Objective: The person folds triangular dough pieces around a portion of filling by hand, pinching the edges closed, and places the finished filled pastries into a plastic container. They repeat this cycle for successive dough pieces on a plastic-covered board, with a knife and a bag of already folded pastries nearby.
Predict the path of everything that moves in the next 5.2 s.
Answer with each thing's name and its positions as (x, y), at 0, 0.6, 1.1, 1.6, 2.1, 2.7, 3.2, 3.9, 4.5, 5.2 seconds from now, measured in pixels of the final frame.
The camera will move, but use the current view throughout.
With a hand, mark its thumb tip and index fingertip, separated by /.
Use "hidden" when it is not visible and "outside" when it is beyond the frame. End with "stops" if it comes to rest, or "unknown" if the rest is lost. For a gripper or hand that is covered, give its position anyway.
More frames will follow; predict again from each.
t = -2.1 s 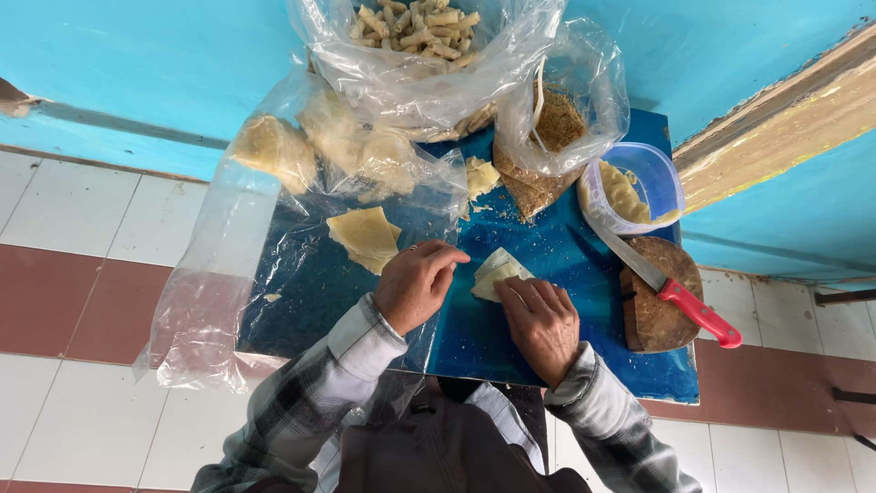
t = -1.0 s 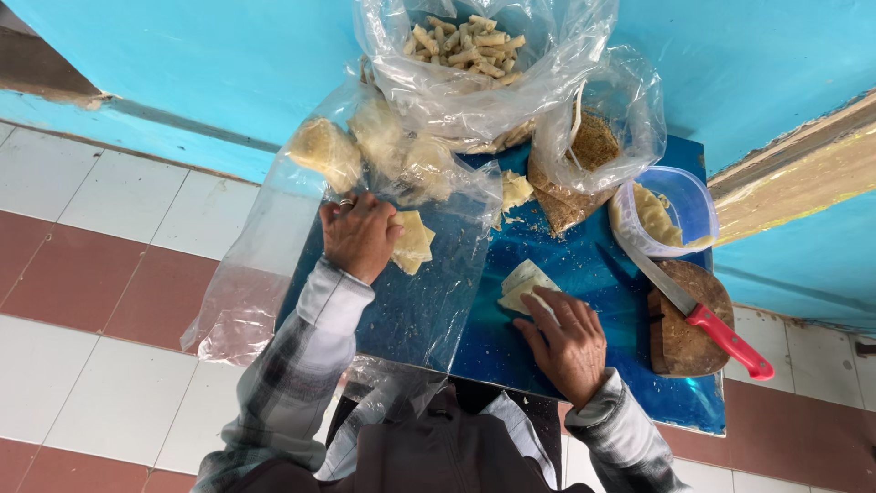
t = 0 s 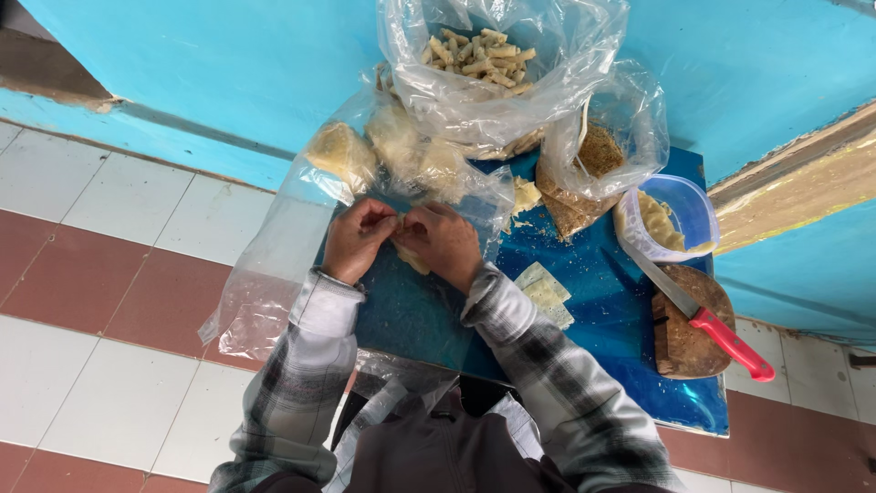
thin pale dough wrapper: (402, 227) (403, 232) (406, 230) (408, 231) (412, 230) (449, 233) (536, 304) (581, 290) (575, 294) (550, 308)
left hand: (395, 221)/(393, 216) (399, 226)/(393, 217) (400, 226)/(398, 218) (404, 228)/(403, 214) (406, 228)/(405, 215) (444, 232)/(449, 222) (524, 285)/(529, 276) (552, 286)/(555, 281) (536, 294)/(544, 291) (455, 267)/(464, 256)
right hand: (398, 238)/(406, 227) (403, 229)/(404, 219) (409, 224)/(406, 220) (412, 229)/(411, 224) (421, 222)/(415, 222) (452, 260)/(462, 232) (546, 301)/(533, 291) (602, 305)/(599, 301) (602, 304)/(596, 292) (580, 318)/(579, 307)

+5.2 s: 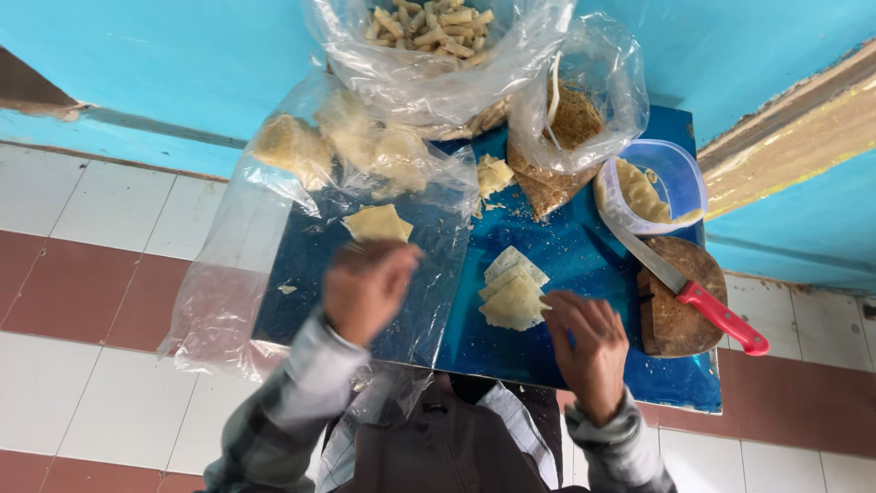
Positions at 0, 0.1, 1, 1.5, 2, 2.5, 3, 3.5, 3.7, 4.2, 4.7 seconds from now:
thin pale dough wrapper: (378, 225) (378, 225) (371, 222) (519, 295) (512, 314) (502, 318) (502, 318) (502, 318) (502, 318) (502, 318) hidden
thin pale dough wrapper: hidden hidden hidden (368, 231) (376, 230) (374, 232) (373, 231) (403, 235) (434, 235) (529, 316) (521, 334)
left hand: (407, 267)/(414, 255) (353, 238)/(349, 217) (348, 228)/(330, 198) (349, 226)/(345, 209) (360, 226)/(353, 211) (359, 219)/(360, 212) (369, 234)/(368, 216) (394, 255)/(384, 222) (380, 246)/(381, 234) (366, 222)/(372, 208) (374, 224)/(385, 215)
right hand: (543, 312)/(541, 301) (506, 298)/(506, 284) (379, 209)/(379, 206) (529, 283)/(529, 270) (530, 345)/(515, 319) (465, 291)/(472, 269) (388, 233)/(382, 225) (426, 219)/(415, 217) (461, 218)/(448, 214) (534, 318)/(528, 315) (526, 363)/(520, 342)

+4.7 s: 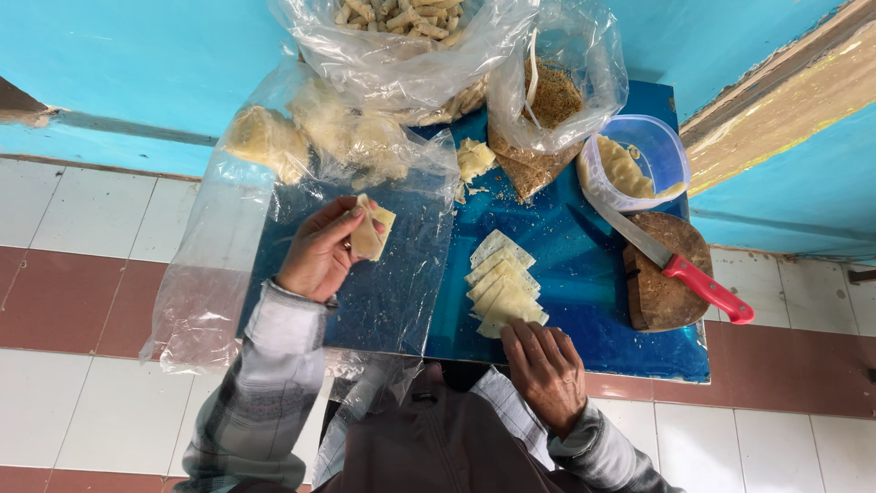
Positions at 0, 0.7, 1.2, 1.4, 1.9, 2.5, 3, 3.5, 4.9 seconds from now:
thin pale dough wrapper: (365, 230) (483, 311) (497, 318) (497, 328) (510, 338) (515, 325) stops
left hand: (353, 213)/(363, 204) (463, 292)/(492, 295) (490, 330)/(492, 309) (506, 371)/(500, 310) (504, 339)/(498, 339) (506, 325)/(504, 304) (509, 330)/(499, 311) (481, 322)/(493, 308) (494, 333)/(499, 315)
right hand: (514, 345)/(507, 325) (493, 326)/(514, 298) (507, 322)/(504, 310) (515, 325)/(519, 317) (536, 333)/(528, 327) (536, 323)/(544, 307) (588, 274)/(593, 258) (590, 200)/(605, 183) (537, 292)/(497, 278)

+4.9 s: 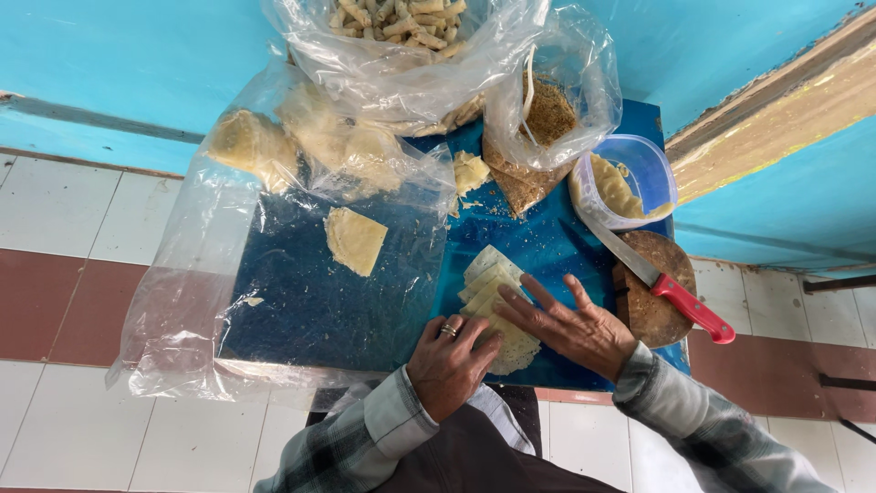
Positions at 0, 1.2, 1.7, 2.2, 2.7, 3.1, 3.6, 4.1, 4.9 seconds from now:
small white plastic spoon: (528, 89) (528, 89) (528, 89) (528, 89) (528, 89) (528, 89) (528, 89) (528, 89) (536, 121)
right hand: (534, 313)/(496, 300) (578, 212)/(580, 176) (599, 221)/(620, 207) (541, 338)/(499, 315) (535, 286)/(493, 261) (531, 259)/(484, 238) (601, 244)/(600, 224) (572, 120)/(566, 115) (554, 97)/(549, 110)

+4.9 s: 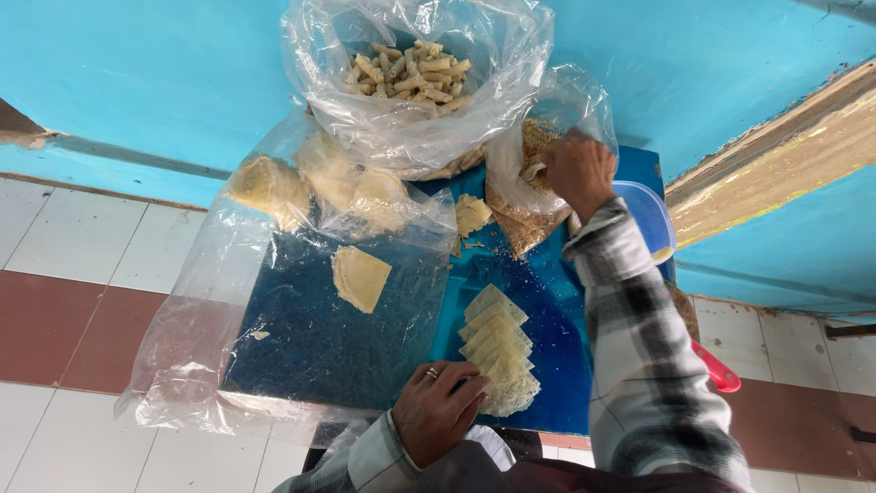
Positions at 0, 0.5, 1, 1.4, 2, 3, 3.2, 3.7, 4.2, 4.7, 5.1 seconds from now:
small white plastic spoon: (537, 167) (551, 159) (568, 165) (565, 190) (522, 383) (521, 386) (520, 388) (531, 372) (556, 161) stops
left hand: (482, 399)/(482, 382) (482, 398)/(487, 382) (485, 402)/(488, 388) (481, 401)/(485, 388) (506, 421)/(507, 374) (508, 411)/(507, 385) (497, 419)/(499, 396) (495, 423)/(494, 402) (472, 427)/(474, 408) (476, 422)/(467, 417) (481, 426)/(475, 424)
right hand: (551, 148)/(547, 159) (569, 152)/(564, 147) (588, 163)/(583, 157) (598, 202)/(587, 196) (558, 402)/(549, 391) (561, 408)/(554, 399) (561, 413)/(553, 403) (570, 393)/(562, 385) (597, 164)/(591, 157) (547, 404)/(552, 394) (540, 415)/(550, 409)

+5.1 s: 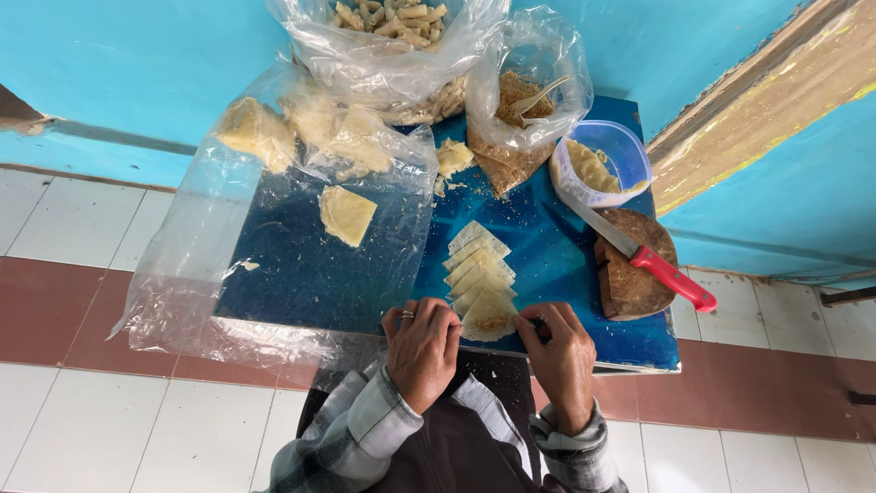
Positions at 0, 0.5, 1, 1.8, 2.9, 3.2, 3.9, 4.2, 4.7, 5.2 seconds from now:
thin pale dough wrapper: (487, 319) (489, 325) (494, 337) (490, 318) (488, 317) (485, 317) (488, 314) stops
left hand: (460, 328)/(454, 324) (458, 323)/(451, 321) (483, 341)/(480, 321) (482, 311)/(478, 311) (480, 313)/(474, 315) (481, 311)/(478, 300) (489, 318)/(482, 312) (482, 311)/(476, 312) (480, 311)/(477, 309) (472, 306)/(477, 296)
right hand: (517, 318)/(526, 313) (512, 323)/(525, 315) (496, 341)/(505, 313) (492, 320)/(496, 309) (503, 321)/(503, 309) (496, 321)/(499, 311) (496, 319)/(502, 310) (496, 319)/(501, 309) (493, 311)/(500, 299) (500, 308)/(500, 294)

